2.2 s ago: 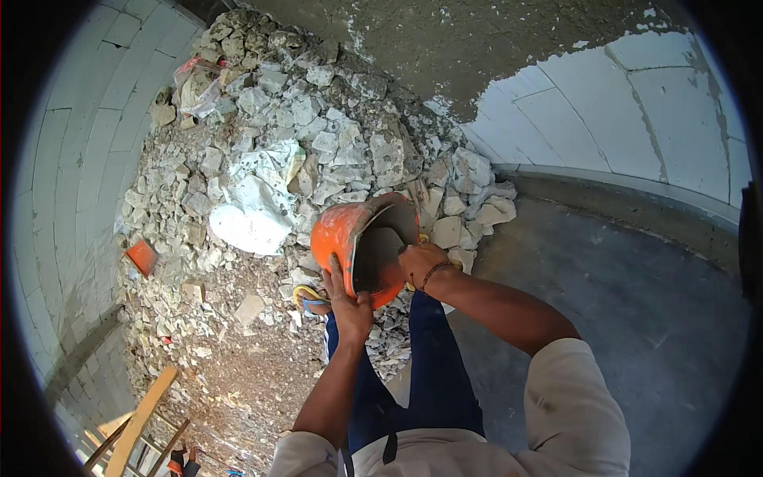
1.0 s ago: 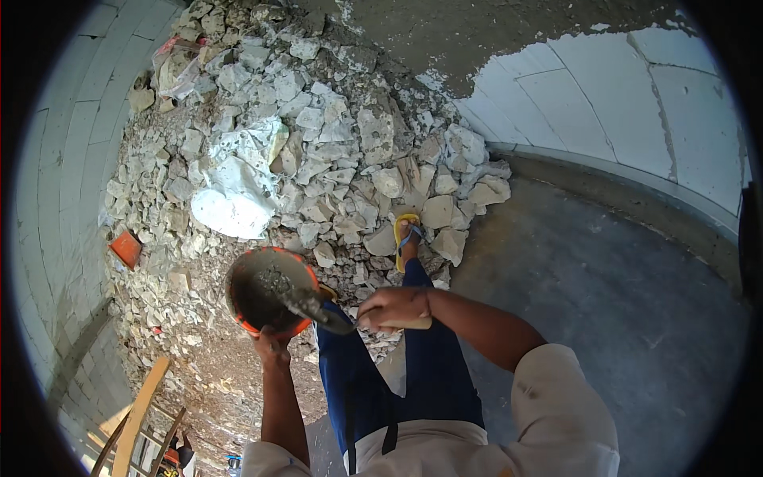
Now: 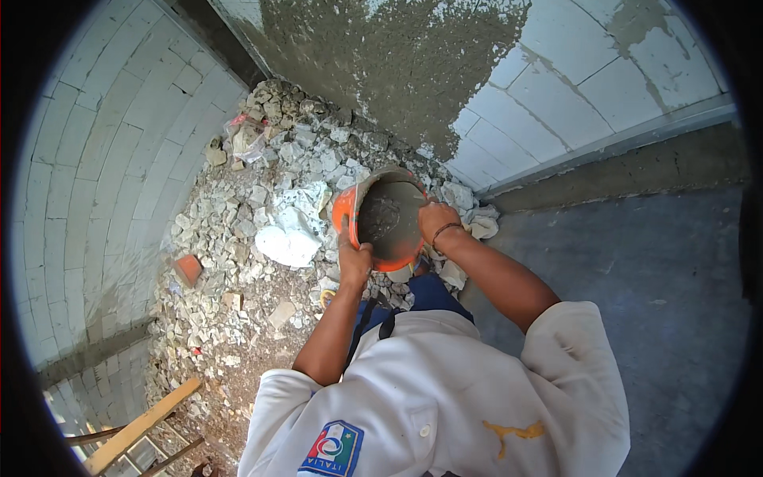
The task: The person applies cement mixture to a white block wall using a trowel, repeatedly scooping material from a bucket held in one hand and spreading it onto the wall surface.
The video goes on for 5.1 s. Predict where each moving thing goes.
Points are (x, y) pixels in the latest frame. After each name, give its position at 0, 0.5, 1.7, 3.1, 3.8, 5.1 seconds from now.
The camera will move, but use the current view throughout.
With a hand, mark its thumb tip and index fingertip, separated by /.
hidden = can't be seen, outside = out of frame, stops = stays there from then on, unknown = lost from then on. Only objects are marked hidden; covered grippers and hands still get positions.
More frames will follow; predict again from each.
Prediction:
orange plastic bucket: (381, 219) (372, 223) (349, 276) (368, 234) (322, 296) (388, 182)
metal trowel with wooden handle: (417, 199) (382, 241) (483, 124) (387, 230) (518, 75) (400, 200)
left hand: (367, 245)/(348, 212) (344, 251)/(332, 216) (339, 298)/(328, 284) (350, 259)/(337, 234) (313, 317)/(303, 304) (359, 214)/(350, 183)
right hand: (417, 224)/(419, 221) (394, 255)/(401, 248) (491, 148)/(491, 146) (402, 246)/(409, 242) (521, 90)/(517, 97) (418, 215)/(426, 207)

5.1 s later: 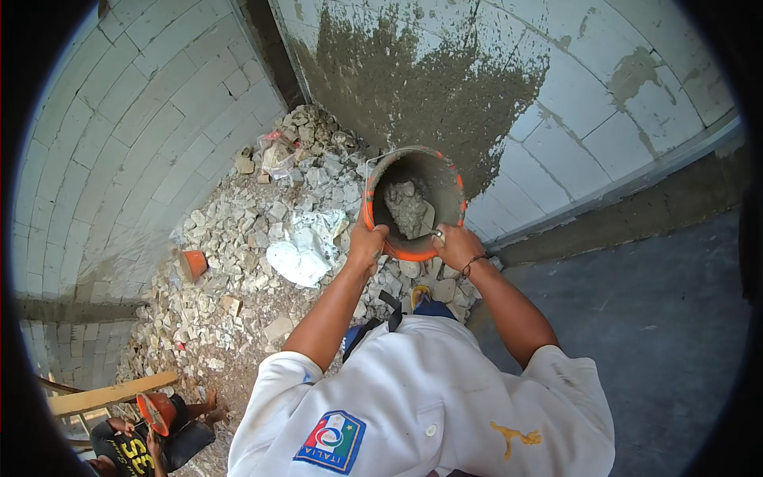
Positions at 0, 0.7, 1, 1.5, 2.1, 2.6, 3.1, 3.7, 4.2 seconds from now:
orange plastic bucket: (414, 203) (329, 302) (339, 287) (404, 228) (451, 211) (427, 218) (370, 278) (372, 271) (349, 284)
metal trowel with wooden handle: (421, 222) (432, 262) (534, 90) (409, 233) (450, 237) (445, 221) (540, 173) (378, 260) (338, 285)
left hand: (384, 227)/(379, 199) (318, 316)/(306, 301) (328, 312)/(316, 298) (386, 251)/(371, 218) (415, 239)/(416, 191) (403, 244)/(392, 216) (355, 303)/(341, 284) (352, 290)/(338, 255) (315, 303)/(306, 269)
right hand: (435, 237)/(442, 231) (456, 255)/(453, 261) (538, 111)/(535, 112) (423, 250)/(422, 246) (445, 244)/(453, 242) (464, 240)/(469, 233) (539, 159)/(537, 166) (399, 275)/(404, 263) (357, 306)/(362, 296)

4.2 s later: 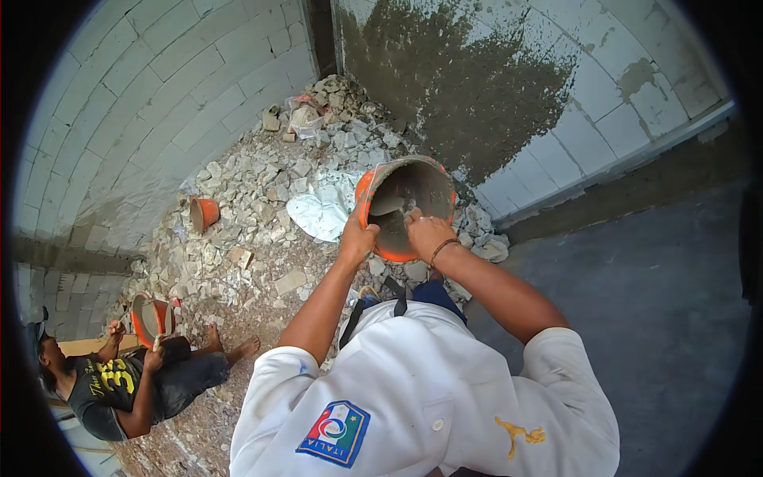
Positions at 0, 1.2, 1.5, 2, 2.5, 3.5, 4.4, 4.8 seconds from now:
orange plastic bucket: (405, 207) (441, 164) (478, 156) (438, 194) (365, 278) (439, 216) (468, 167) (456, 183)
metal trowel with wooden handle: (396, 206) (456, 170) (474, 200) (457, 197) (444, 226) (442, 228) (459, 201) (465, 190)
left hand: (369, 225)/(364, 191) (433, 193)/(414, 162) (465, 189)/(466, 151) (427, 209)/(417, 195) (356, 286)/(346, 275) (427, 227)/(414, 212) (448, 187)/(459, 162) (441, 195)/(436, 183)
right hand: (414, 227)/(417, 220) (463, 183)/(462, 180) (471, 195)/(468, 194) (467, 208)/(471, 206) (447, 234)/(451, 234) (452, 233)/(452, 230) (449, 202)/(449, 196) (470, 205)/(473, 203)

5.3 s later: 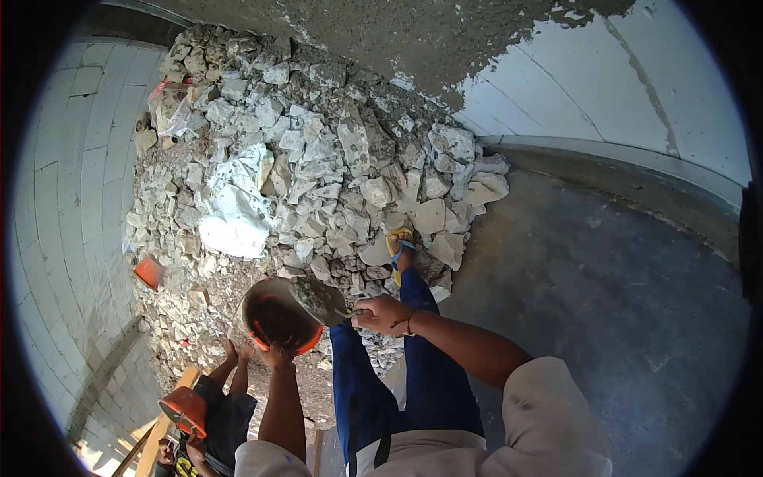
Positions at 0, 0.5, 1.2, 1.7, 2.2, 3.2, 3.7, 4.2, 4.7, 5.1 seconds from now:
orange plastic bucket: (283, 316) (342, 281) (326, 257) (268, 269) (245, 263) (289, 362) (359, 288) (286, 294) (276, 383) (276, 299)
metal trowel with wooden handle: (335, 308) (534, 216) (375, 243) (330, 286) (278, 305) (334, 304) (401, 332) (420, 248) (563, 64) (484, 240)
left hand: (283, 334)/(263, 319) (332, 314)/(331, 298) (296, 302)/(244, 242) (249, 310)/(181, 256) (220, 331)/(183, 277) (252, 390)/(204, 383) (286, 343)/(251, 282) (280, 320)/(253, 303) (275, 409)/(263, 398) (269, 339)/(265, 318)
right hand: (361, 309)/(365, 302) (536, 271)/(528, 246) (356, 288)/(378, 264) (346, 312)/(353, 268) (322, 333)/(324, 294) (324, 319)/(342, 312) (414, 365)/(416, 354) (450, 285)/(461, 263) (572, 77)/(562, 77) (512, 298)/(505, 271)

